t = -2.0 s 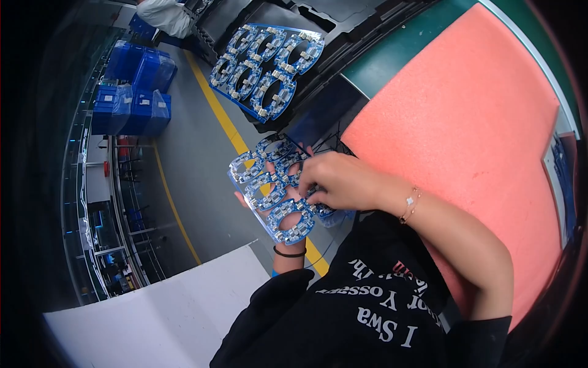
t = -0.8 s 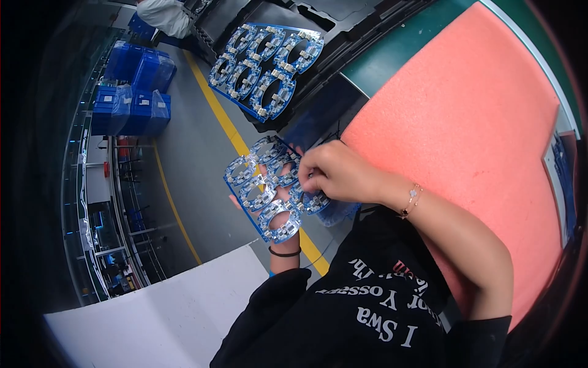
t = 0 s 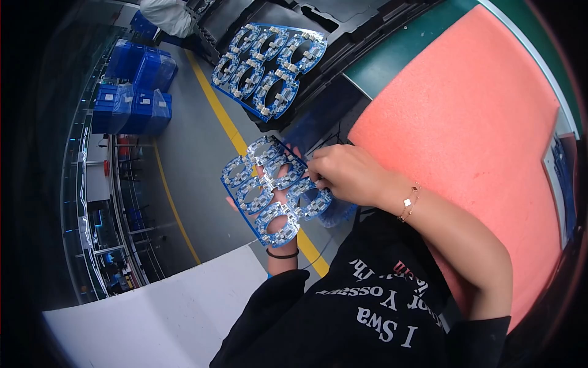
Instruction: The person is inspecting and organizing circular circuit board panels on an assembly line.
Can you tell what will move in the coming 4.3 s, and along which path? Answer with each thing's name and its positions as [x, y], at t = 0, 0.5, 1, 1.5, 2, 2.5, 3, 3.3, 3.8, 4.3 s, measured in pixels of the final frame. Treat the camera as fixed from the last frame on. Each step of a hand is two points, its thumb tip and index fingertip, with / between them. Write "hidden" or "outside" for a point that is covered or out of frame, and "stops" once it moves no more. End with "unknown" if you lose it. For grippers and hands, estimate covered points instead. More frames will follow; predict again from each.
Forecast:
blue six-ring circuit board panel: [274, 189] [276, 189] [279, 187] [229, 223] hidden hidden hidden hidden hidden hidden
thin blue edge strip: hidden hidden hidden hidden hidden hidden hidden [575, 153] [568, 168] hidden
left hand: [230, 197]/[252, 161] [230, 197]/[255, 157] [232, 193]/[259, 157] [279, 155]/[331, 126] [476, 64]/[498, 92] [560, 118]/[557, 110] [558, 112]/[556, 107] [563, 104]/[563, 99] [556, 116]/[556, 110] [573, 170]/[577, 165]
right hand: [324, 179]/[322, 175] [327, 178]/[326, 177] [311, 165]/[310, 161] [282, 196]/[264, 117] unknown

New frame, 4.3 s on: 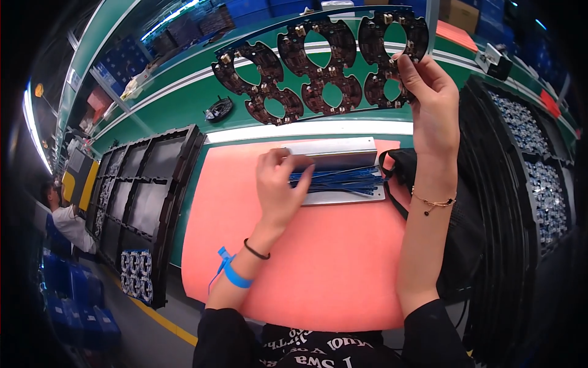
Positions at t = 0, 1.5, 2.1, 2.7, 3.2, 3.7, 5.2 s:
blue six-ring circuit board panel: [322, 70] [322, 72] [325, 74] [315, 108] [325, 114] [318, 115] [323, 117]
left hand: [309, 168]/[305, 162] [368, 153]/[370, 148] [378, 183]/[378, 183] [294, 145]/[261, 136] [272, 133]/[267, 120] [265, 134]/[263, 123] [273, 127]/[278, 124]
right hand: [400, 59]/[393, 56] [397, 60]/[389, 57] [397, 61]/[389, 58] [367, 98]/[367, 102] [378, 104]/[373, 102] [374, 106]/[370, 105] [366, 102]/[363, 110]

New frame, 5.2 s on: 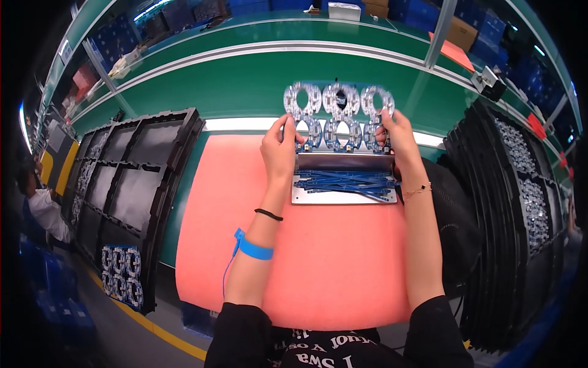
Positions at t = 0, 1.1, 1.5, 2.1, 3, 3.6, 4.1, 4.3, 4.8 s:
blue six-ring circuit board panel: [340, 118] [373, 76] [344, 73] [288, 93] [330, 132] [335, 118] [344, 121] stops
left hand: [290, 121]/[292, 119] [297, 159]/[291, 150] [306, 146]/[301, 128] [280, 134]/[241, 107] [284, 141]/[256, 103] [283, 134]/[262, 113] [293, 137]/[287, 125] [293, 135]/[290, 125] [294, 132]/[289, 126]
right hand: [383, 109]/[377, 115] [433, 85]/[422, 75] [405, 88]/[397, 82] [381, 121]/[364, 113] [394, 104]/[383, 86] [400, 105]/[394, 88] [405, 119]/[397, 100] [401, 123]/[392, 106] [377, 104]/[378, 101]

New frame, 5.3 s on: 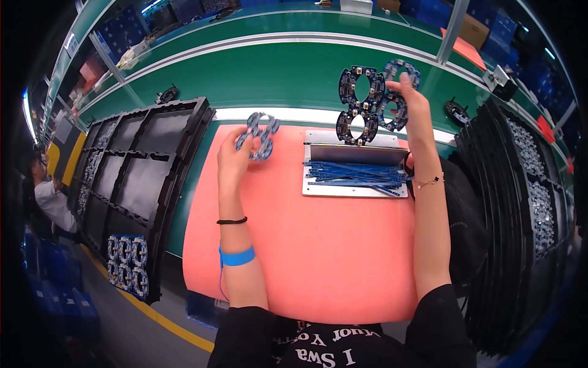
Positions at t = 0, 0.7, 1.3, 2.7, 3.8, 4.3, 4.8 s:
blue six-ring circuit board panel: [366, 105] [329, 89] [248, 158] [260, 159] [246, 163] stops
figure-eight circuit board piece: [258, 136] [237, 148] [226, 144] [219, 150] stops
left hand: [249, 138]/[246, 130] [221, 153]/[220, 144] [218, 150]/[204, 138] [263, 151]/[253, 133] [310, 141]/[308, 138] [308, 144]/[303, 141] [308, 146]/[303, 141]
right hand: [397, 77]/[382, 87] [358, 64]/[334, 73] [251, 137]/[264, 147] [301, 129]/[304, 123] [413, 139]/[409, 135] [414, 149]/[410, 147] [411, 149]/[411, 147]

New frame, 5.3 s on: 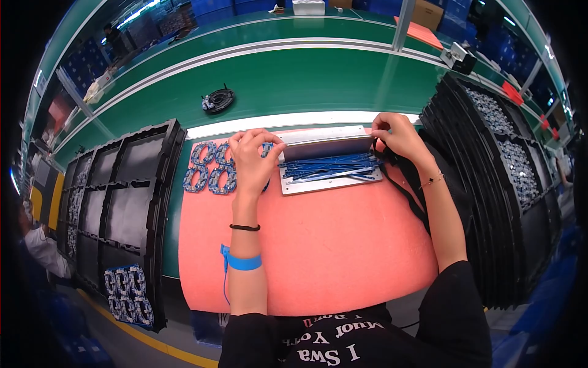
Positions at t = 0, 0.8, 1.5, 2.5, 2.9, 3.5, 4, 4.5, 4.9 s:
blue six-ring circuit board panel: [128, 294] [128, 294] [128, 294] [114, 220] [299, 135] [330, 106] [324, 107] stops
left hand: [282, 148]/[277, 145] [283, 147]/[278, 147] [235, 134]/[226, 139] [78, 213]/[79, 207] [299, 72]/[293, 77] [273, 120]/[279, 121] [271, 124]/[278, 125] stops
right hand: [375, 131]/[375, 131] [379, 133]/[380, 135] [379, 146]/[379, 141] [291, 144]/[263, 146] [326, 124]/[319, 110] [367, 98]/[365, 89] [366, 91]/[365, 86] [370, 92]/[367, 89] [365, 87]/[359, 98]

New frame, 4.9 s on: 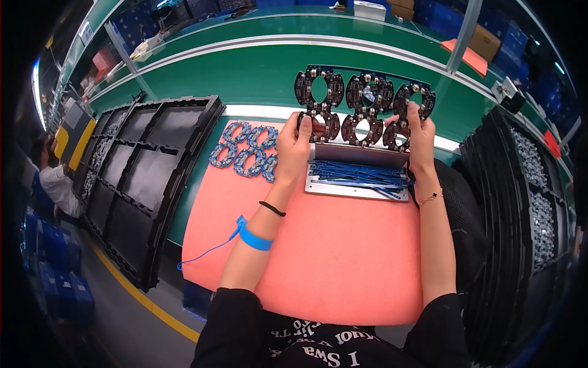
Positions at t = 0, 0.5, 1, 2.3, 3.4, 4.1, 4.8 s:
blue six-ring circuit board panel: [365, 109] [363, 107] [364, 107] [354, 87] [387, 89] [363, 107] [365, 114]
left hand: [308, 116]/[316, 122] [309, 110]/[313, 110] [322, 106]/[316, 95] [312, 81]/[297, 66] [334, 126]/[309, 72] [317, 125]/[312, 120] [318, 127]/[314, 121]
right hand: [412, 103]/[403, 113] [406, 94]/[396, 118] [406, 96]/[419, 87] [400, 89]/[413, 70] [469, 93]/[458, 98] [419, 115]/[412, 103] [419, 129]/[413, 118]

